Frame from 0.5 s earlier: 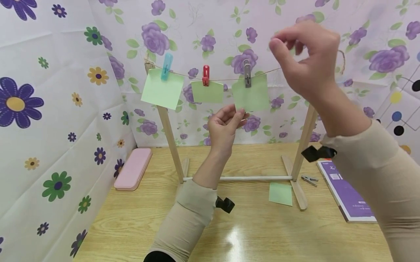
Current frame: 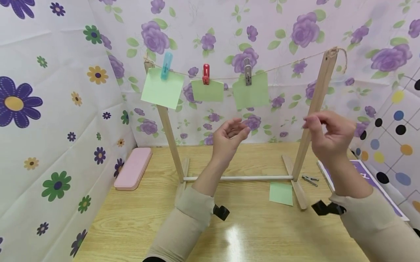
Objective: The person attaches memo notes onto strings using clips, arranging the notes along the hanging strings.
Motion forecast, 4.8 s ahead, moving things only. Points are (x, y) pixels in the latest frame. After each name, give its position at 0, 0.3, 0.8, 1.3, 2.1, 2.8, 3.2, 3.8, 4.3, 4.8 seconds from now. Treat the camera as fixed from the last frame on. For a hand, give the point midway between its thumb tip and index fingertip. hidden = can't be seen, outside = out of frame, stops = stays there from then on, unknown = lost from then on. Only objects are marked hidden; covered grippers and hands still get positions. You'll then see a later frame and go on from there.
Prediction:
green memo note: (281, 194) (281, 194) (281, 194) (281, 194) (278, 200) (278, 195) (270, 186) (270, 167) (280, 141) (291, 130)
gray clothespin clip: (310, 180) (310, 180) (310, 180) (310, 180) (311, 179) (321, 172) (327, 171) (347, 152) (364, 123) (384, 72)
left hand: (242, 125) (243, 146) (254, 178) (267, 187) (263, 201) (263, 196) (259, 188) (255, 163) (263, 146) (270, 138)
right hand: (304, 118) (309, 143) (310, 163) (311, 175) (308, 179) (323, 169) (328, 168) (350, 149) (368, 117) (383, 65)

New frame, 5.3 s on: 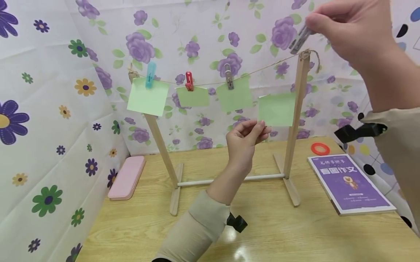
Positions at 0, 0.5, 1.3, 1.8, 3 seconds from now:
green memo note: (276, 110) (276, 100) (278, 92) (277, 89) (278, 86)
gray clothespin clip: (301, 39) (283, 50) (281, 61) (281, 64) (276, 65)
left hand: (259, 122) (260, 114) (263, 109) (263, 106) (264, 105)
right hand: (303, 24) (282, 37) (276, 50) (276, 53) (273, 56)

